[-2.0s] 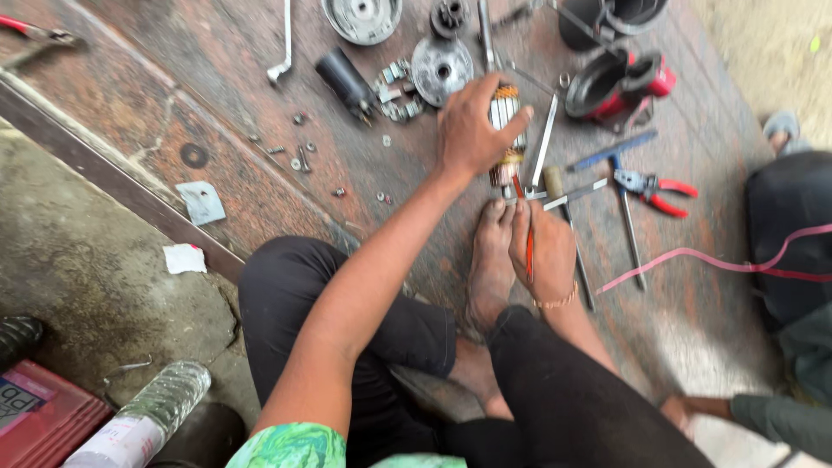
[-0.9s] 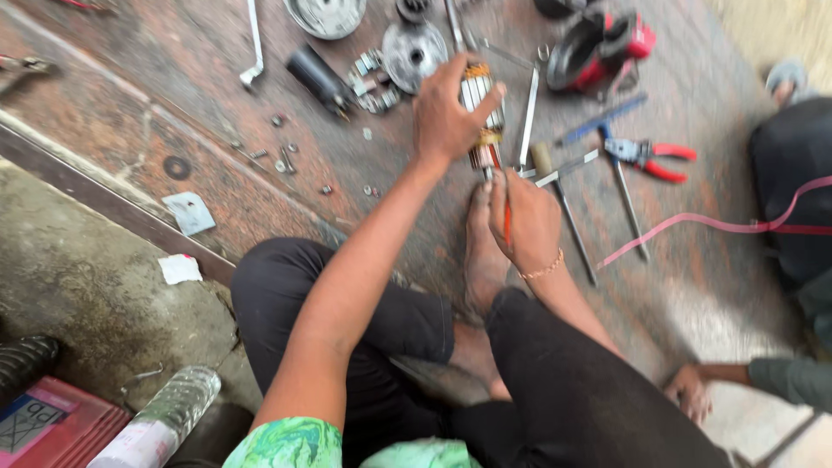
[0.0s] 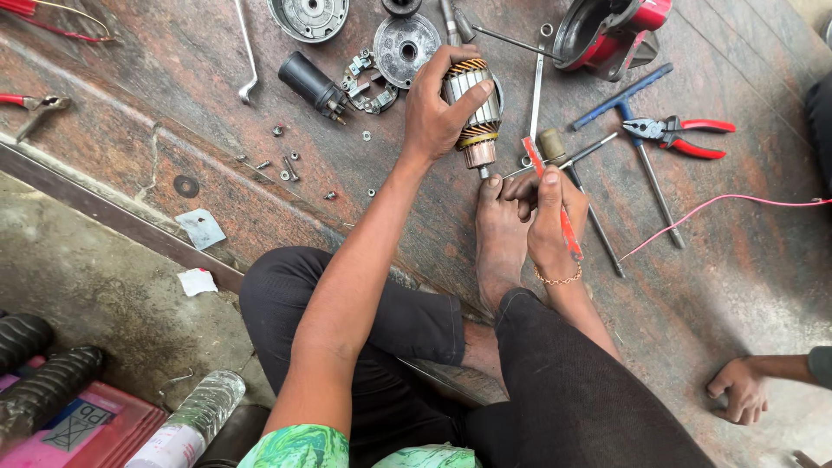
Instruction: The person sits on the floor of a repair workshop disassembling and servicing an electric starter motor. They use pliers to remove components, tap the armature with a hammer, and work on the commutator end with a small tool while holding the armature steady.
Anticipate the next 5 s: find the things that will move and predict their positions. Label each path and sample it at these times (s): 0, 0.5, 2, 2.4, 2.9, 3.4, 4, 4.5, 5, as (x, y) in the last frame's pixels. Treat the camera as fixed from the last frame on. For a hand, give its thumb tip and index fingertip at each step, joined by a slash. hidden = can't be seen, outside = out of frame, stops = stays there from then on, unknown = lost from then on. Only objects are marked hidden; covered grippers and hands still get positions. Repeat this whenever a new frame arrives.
orange hacksaw blade: (553, 198) (538, 191) (534, 195) (537, 187) (521, 203) (509, 199) (509, 198) (507, 193) (506, 202)
left hand: (489, 87)/(473, 64) (483, 108)/(474, 81) (486, 85)/(467, 56) (490, 81)/(454, 45) (491, 95)/(451, 45) (493, 104)/(458, 51) stops
right hand: (554, 171)/(520, 195) (539, 165)/(502, 190) (543, 173)/(503, 194) (554, 168)/(520, 202) (507, 182)/(497, 198) (496, 184)/(506, 190) (496, 179)/(508, 192) (493, 173)/(498, 181) (492, 180)/(501, 193)

